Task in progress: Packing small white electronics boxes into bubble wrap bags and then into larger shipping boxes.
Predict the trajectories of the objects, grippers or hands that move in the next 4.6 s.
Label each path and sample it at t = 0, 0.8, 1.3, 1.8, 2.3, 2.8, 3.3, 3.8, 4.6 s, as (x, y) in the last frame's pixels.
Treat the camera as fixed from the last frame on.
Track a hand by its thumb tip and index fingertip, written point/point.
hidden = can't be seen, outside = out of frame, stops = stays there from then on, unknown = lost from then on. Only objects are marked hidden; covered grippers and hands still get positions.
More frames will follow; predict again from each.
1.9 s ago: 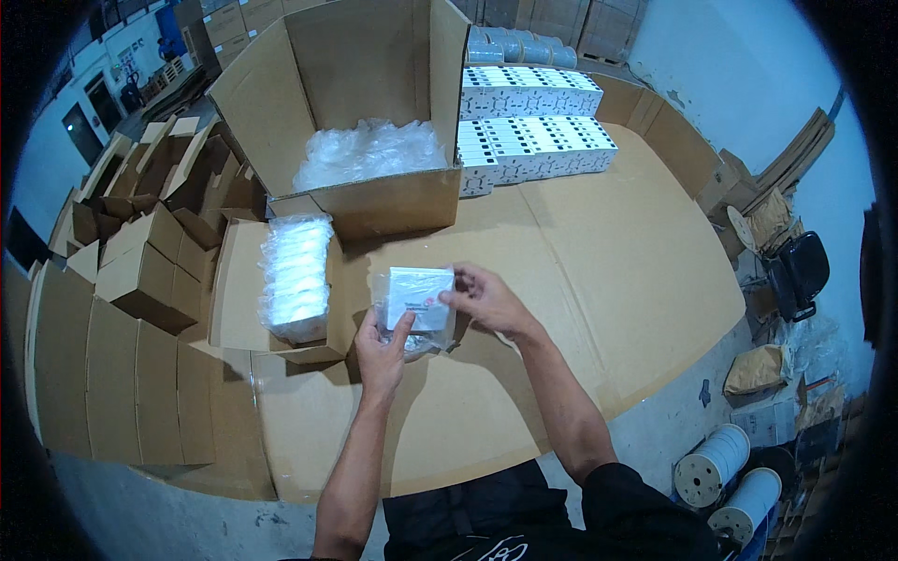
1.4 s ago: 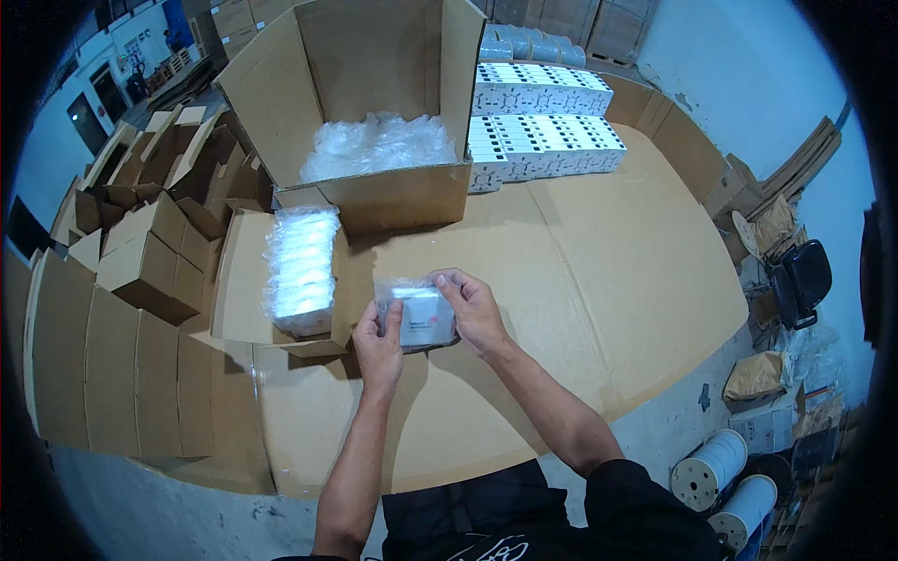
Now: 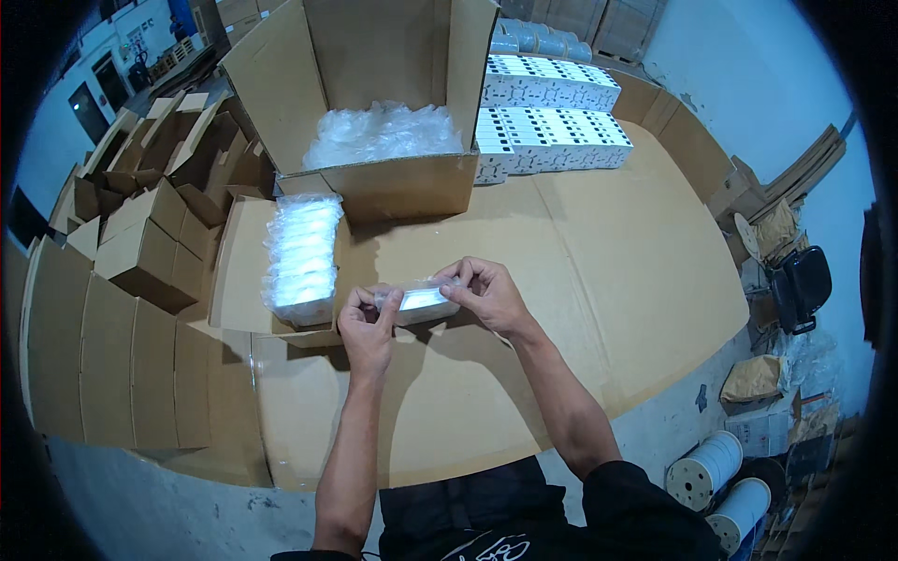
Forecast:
white electronics box in bubble wrap bag: (421, 303) (422, 302) (439, 298) (437, 305) (438, 301) (322, 273) (294, 308) (290, 318) (303, 328)
left hand: (396, 291)/(384, 305) (398, 291)/(387, 306) (432, 312)/(425, 298) (428, 311)/(412, 285) (424, 345)/(394, 308) (415, 441)/(410, 416) (410, 438)/(412, 426) (411, 440)/(413, 425) (416, 431)/(414, 406)
right hand: (444, 288)/(457, 294) (448, 315)/(433, 298) (451, 302)/(437, 282) (464, 306)/(453, 286) (466, 304)/(460, 287) (368, 289)/(366, 261) (321, 315)/(318, 292) (324, 318)/(329, 308) (340, 326)/(321, 300)

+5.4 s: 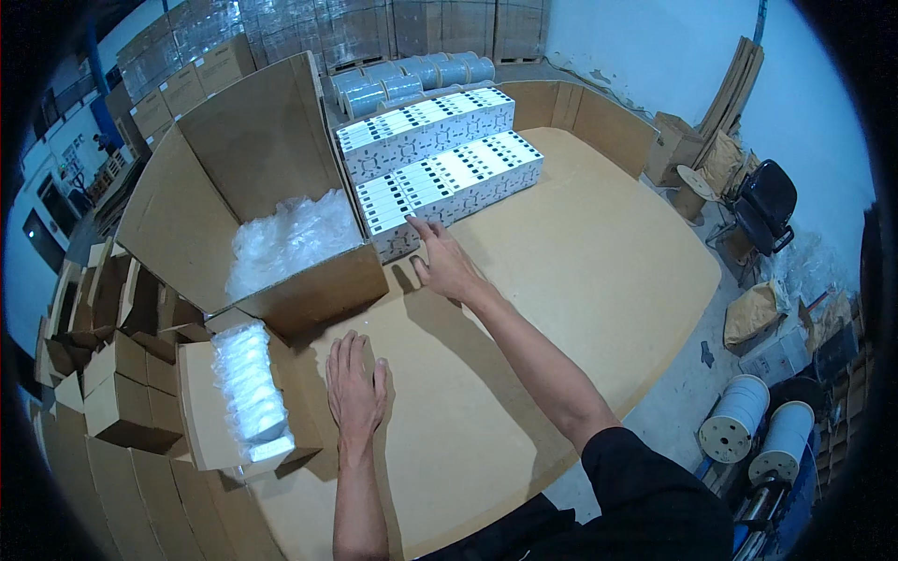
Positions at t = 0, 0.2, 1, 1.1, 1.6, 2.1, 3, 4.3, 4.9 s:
white electronics box with red logo: (398, 243) (397, 242) (406, 316) (389, 338) (351, 330) (358, 347) stops
clear bubble wrap bag: hidden hidden hidden hidden hidden hidden hidden (305, 207) (248, 147)
left hand: (380, 364)/(362, 339) (380, 364)/(361, 340) (369, 346)/(362, 342) (356, 345)/(371, 356) (341, 344)/(328, 333) (347, 366)/(335, 349) (268, 235)/(262, 227) (305, 204)/(298, 208) (229, 142)/(239, 137)
right hand: (419, 257)/(414, 218) (415, 255)/(408, 217) (427, 317)/(421, 297) (413, 337)/(406, 317) (389, 343)/(383, 328) (394, 347)/(392, 325) (420, 355)/(407, 326) (416, 358)/(404, 330) (412, 359)/(402, 330)

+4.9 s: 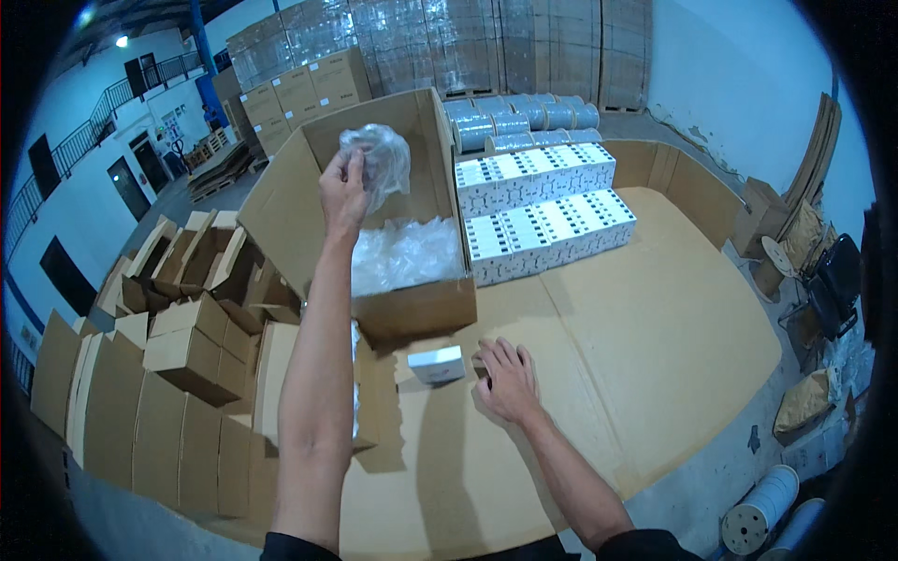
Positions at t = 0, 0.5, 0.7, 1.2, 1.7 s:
clear bubble wrap bag: (377, 163) (457, 407) (465, 425) (464, 412) (453, 431)
left hand: (361, 154)/(370, 152) (436, 393)/(444, 396) (446, 407)/(451, 414) (428, 401)/(439, 413) (410, 397)/(417, 399)
right hand: (483, 383)/(482, 356) (501, 390)/(482, 381) (472, 411)/(468, 386) (498, 378)/(499, 370) (475, 396)/(477, 404)

